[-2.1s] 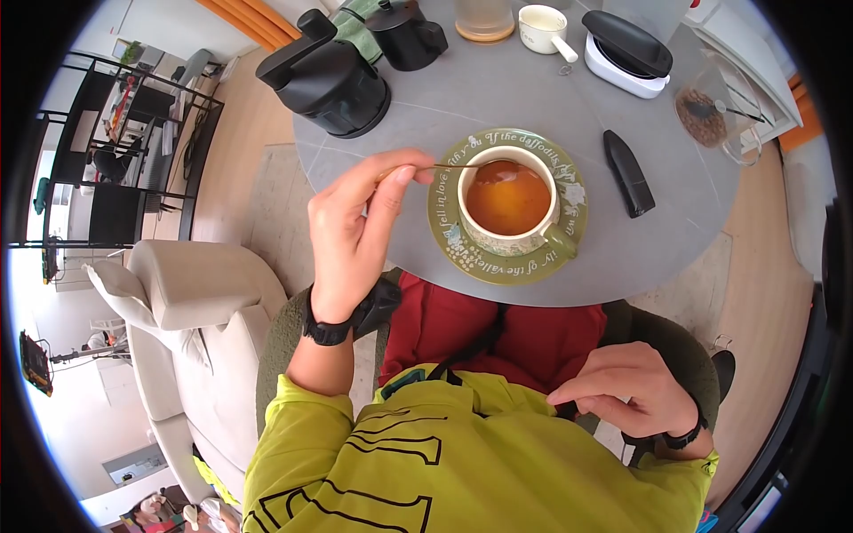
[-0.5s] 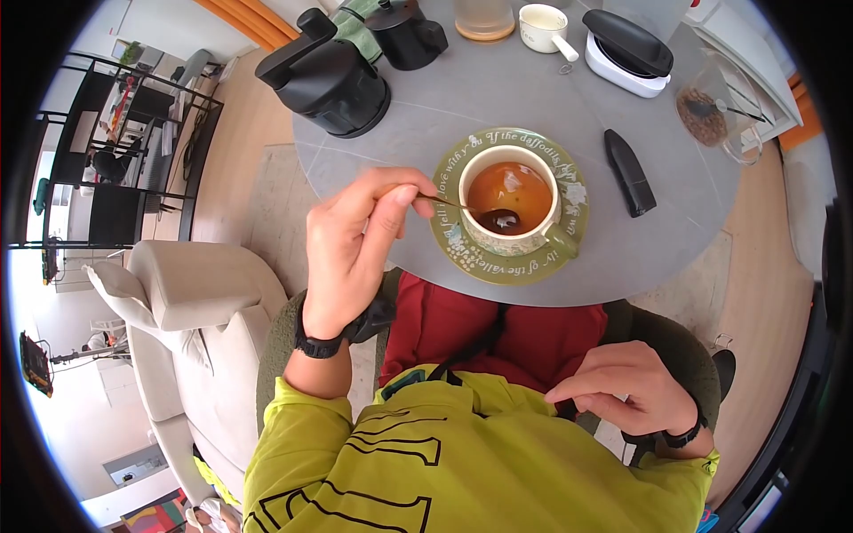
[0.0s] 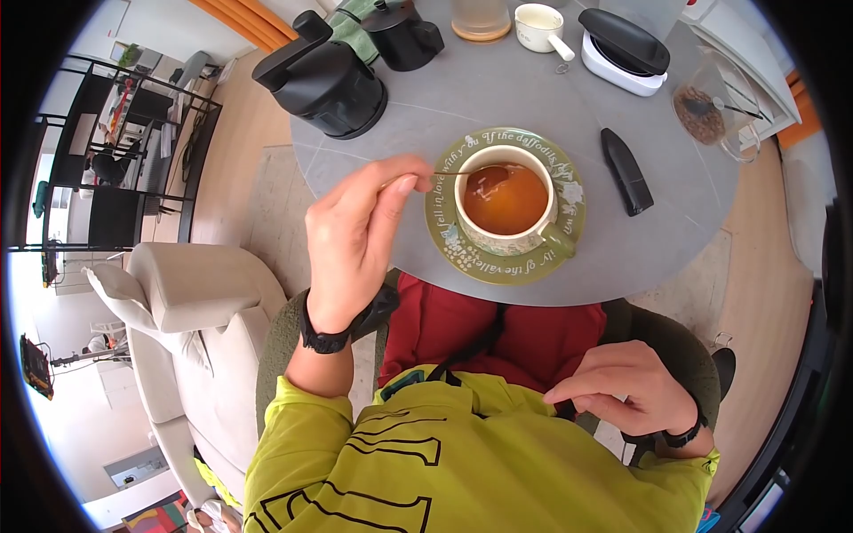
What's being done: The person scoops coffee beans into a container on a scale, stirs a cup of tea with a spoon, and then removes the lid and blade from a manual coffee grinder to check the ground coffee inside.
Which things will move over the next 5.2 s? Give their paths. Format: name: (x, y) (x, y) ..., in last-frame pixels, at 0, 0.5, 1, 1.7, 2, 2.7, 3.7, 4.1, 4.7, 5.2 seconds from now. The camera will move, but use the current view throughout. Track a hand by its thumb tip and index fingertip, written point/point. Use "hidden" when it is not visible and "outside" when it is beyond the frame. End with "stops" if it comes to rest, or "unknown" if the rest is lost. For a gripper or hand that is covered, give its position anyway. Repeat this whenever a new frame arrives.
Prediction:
long gold spoon: (453, 173) (464, 172) (459, 189) (470, 178) (443, 181) (447, 179) (467, 200) (442, 187) (420, 200) (415, 198)
left hand: (406, 176)/(423, 167) (414, 173)/(431, 165) (409, 184)/(428, 177) (421, 175)/(441, 167) (390, 178)/(409, 167) (394, 175)/(412, 168) (423, 192)/(445, 186) (387, 189)/(407, 179) (360, 215)/(386, 197) (343, 211)/(373, 193)
right hand: (574, 400)/(553, 394) (574, 401)/(552, 393) (571, 399)/(550, 391) (572, 397)/(551, 389) (573, 396)/(553, 390) (572, 393)/(552, 386) (570, 394)/(549, 386) (571, 389)/(550, 387) (575, 367)/(548, 361) (598, 258)/(583, 235)

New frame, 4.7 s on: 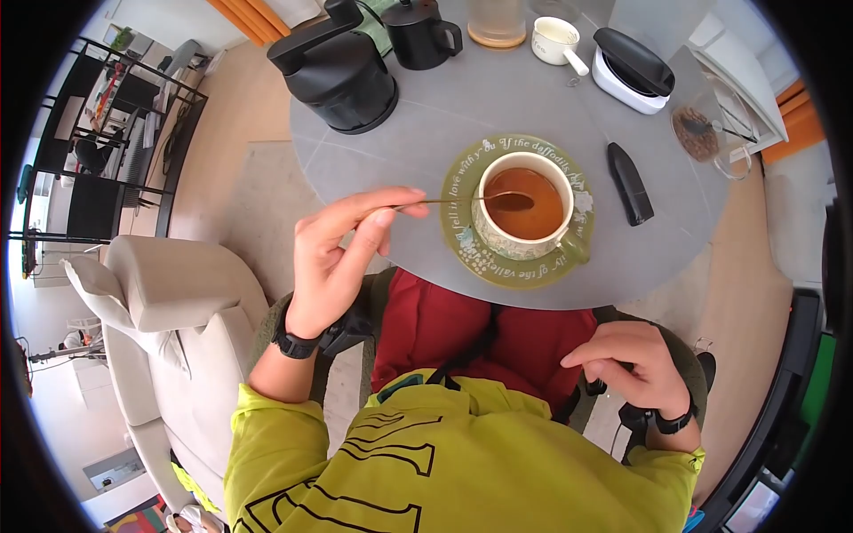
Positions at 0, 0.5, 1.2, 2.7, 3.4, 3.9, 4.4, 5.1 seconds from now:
long gold spoon: (452, 200) (446, 198) (411, 177) (371, 151) (373, 151) (370, 150) (366, 146) (372, 150)
floral teacup with green handle: (522, 205) (522, 205) (525, 204) (523, 233) (536, 220) (541, 204) (541, 192) (518, 199)
left hand: (387, 211)/(415, 194) (370, 206)/(400, 189) (310, 177)/(344, 164) (279, 156)/(307, 150) (278, 159)/(304, 153) (272, 159)/(299, 151) stops
right hand: (591, 367)/(569, 361) (613, 264)/(597, 242) (573, 239)/(573, 274) (663, 304)/(613, 298) (680, 275)/(622, 307) (647, 242)/(596, 260) (628, 228)/(602, 271) (585, 233)/(567, 273)

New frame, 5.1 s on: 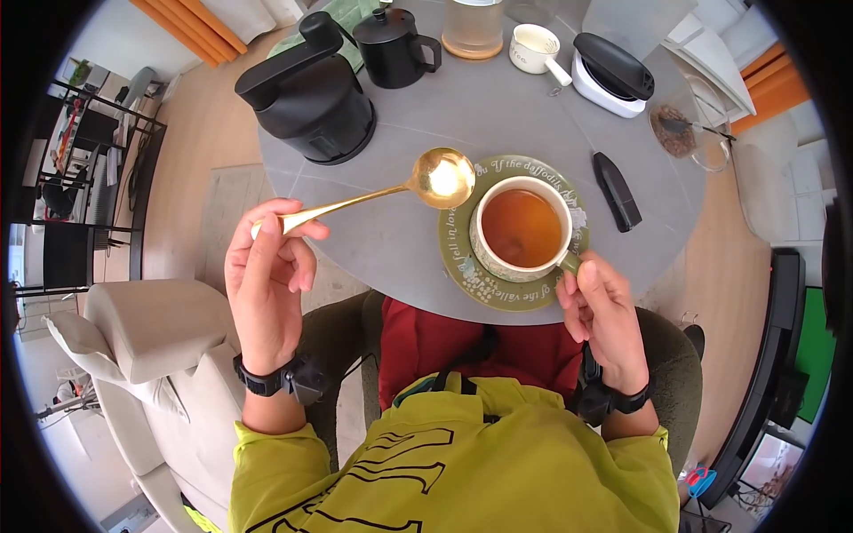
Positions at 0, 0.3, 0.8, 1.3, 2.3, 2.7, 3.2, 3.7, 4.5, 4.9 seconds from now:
long gold spoon: (372, 196) (377, 199) (425, 219) (520, 238) (491, 243) (519, 219) (527, 243) (498, 247) (503, 250) (521, 217)
left hand: (261, 218)/(293, 203) (266, 219)/(297, 205) (319, 239)/(349, 214) (472, 222)/(490, 218) (450, 231)/(456, 227) (485, 216)/(496, 206) (486, 231)/(504, 225) (456, 230)/(468, 224) (458, 238)/(470, 231) (478, 216)/(489, 205)
right hand: (589, 257)/(573, 293) (586, 261)/(565, 291) (593, 299)/(593, 285) (578, 374)/(575, 372) (601, 350)/(600, 356) stops

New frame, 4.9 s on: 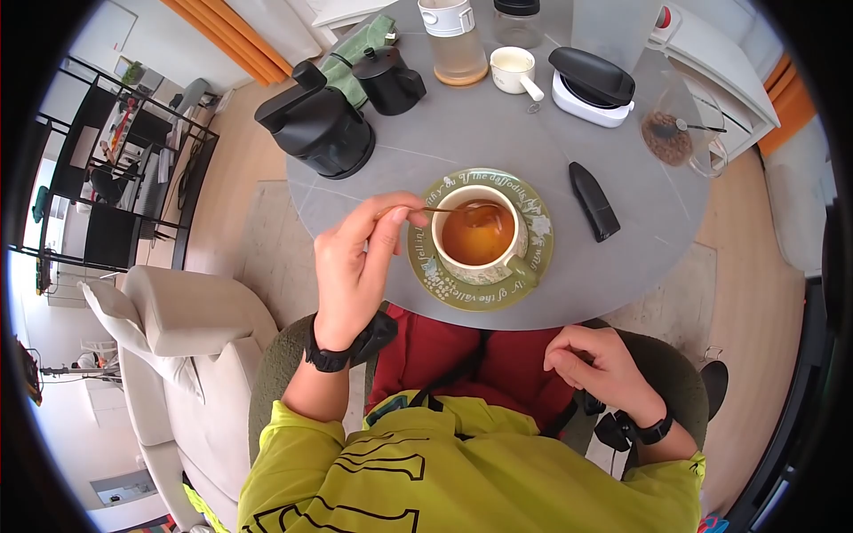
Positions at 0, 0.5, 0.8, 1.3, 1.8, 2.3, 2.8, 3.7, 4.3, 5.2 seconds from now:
long gold spoon: (443, 211) (451, 235) (428, 214) (440, 221) (444, 233) (415, 233) (388, 239) (389, 247) (375, 224) (337, 211)
floral teacup with green handle: (480, 233) (480, 233) (480, 233) (480, 233) (480, 233) (480, 233) (480, 233) (480, 233) (475, 233) (433, 257)
left hand: (400, 208)/(415, 201) (411, 225)/(428, 220) (389, 218)/(402, 208) (400, 218)/(417, 209) (399, 223)/(417, 218) (369, 243)/(386, 232) (334, 259)/(353, 241) (334, 271)/(354, 249) (299, 245)/(322, 224) (266, 218)/(294, 206)
right hand: (552, 360)/(550, 364) (550, 361)/(548, 365) (550, 361)/(548, 365) (549, 363)/(547, 367) (547, 363)/(545, 367) (543, 364)/(542, 370) (536, 357)/(540, 369) (532, 272)/(526, 268) (519, 256)/(523, 294) (516, 320)/(520, 309)

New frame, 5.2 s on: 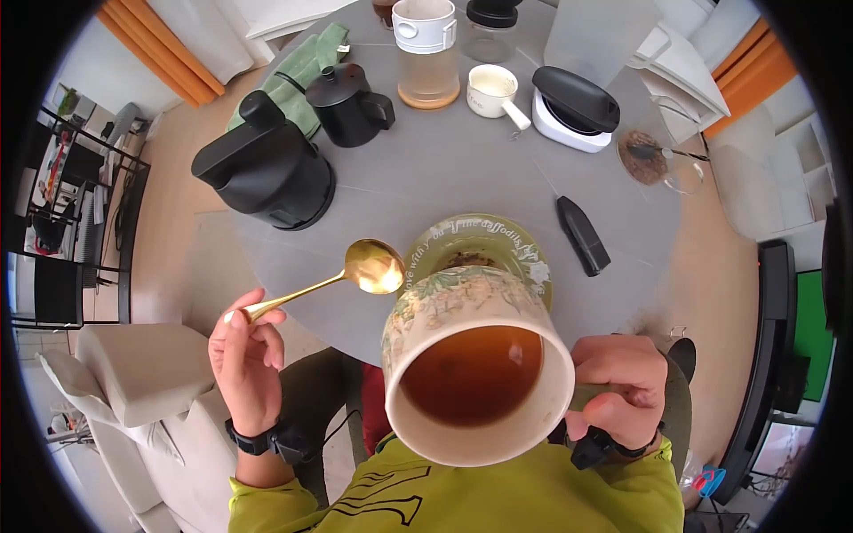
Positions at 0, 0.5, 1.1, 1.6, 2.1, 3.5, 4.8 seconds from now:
long gold spoon: (315, 288) (323, 288) (319, 286) (322, 287) (326, 290) (451, 325) (458, 313)
floral teacup with green handle: (477, 366) (477, 366) (484, 334) (488, 285) (474, 293) stops
left hand: (232, 311)/(260, 287) (231, 315)/(260, 292) (231, 313)/(262, 289) (233, 318)/(262, 291) (235, 321)/(266, 292) (397, 321)/(411, 311) (421, 311)/(434, 301)
right hand: (571, 415)/(566, 398) (578, 409)/(559, 394) (599, 364)/(564, 368) (573, 306)/(557, 335) (548, 313)/(535, 338) (542, 413)/(539, 412) (552, 403)/(561, 406)

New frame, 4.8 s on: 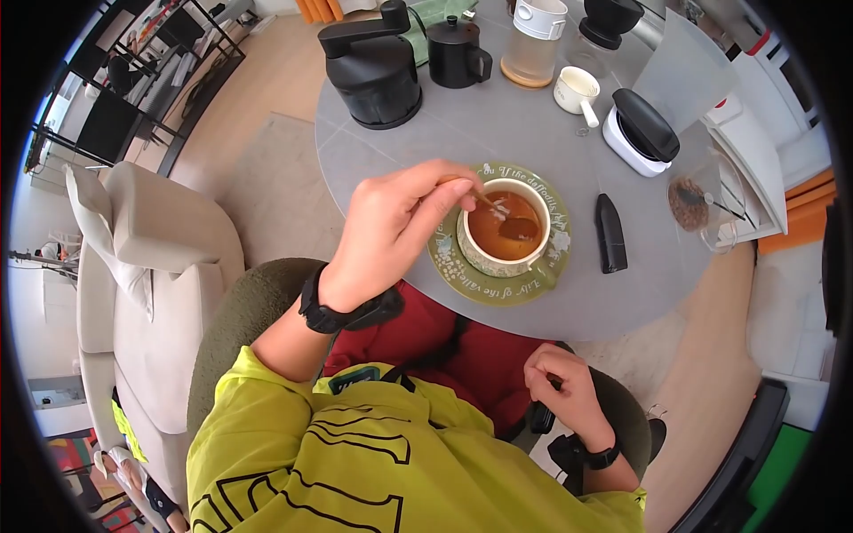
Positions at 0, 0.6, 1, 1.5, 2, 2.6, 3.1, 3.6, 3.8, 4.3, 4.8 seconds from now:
long gold spoon: (486, 203) (480, 208) (460, 197) (472, 182) (495, 192) (488, 204) (472, 209) (459, 206) (482, 208) (460, 205) (473, 186)
left hand: (458, 184)/(471, 186) (458, 187)/(471, 189) (446, 182)/(452, 176) (452, 180)/(459, 173) (466, 176)/(480, 176) (458, 187)/(471, 188) (447, 187)/(457, 187) (433, 181)/(443, 179) (448, 187)/(462, 187) (431, 183)/(443, 180) (438, 174)/(452, 172)
right hand: (528, 373)/(535, 380) (530, 373)/(554, 383) (531, 368)/(551, 385) unknown

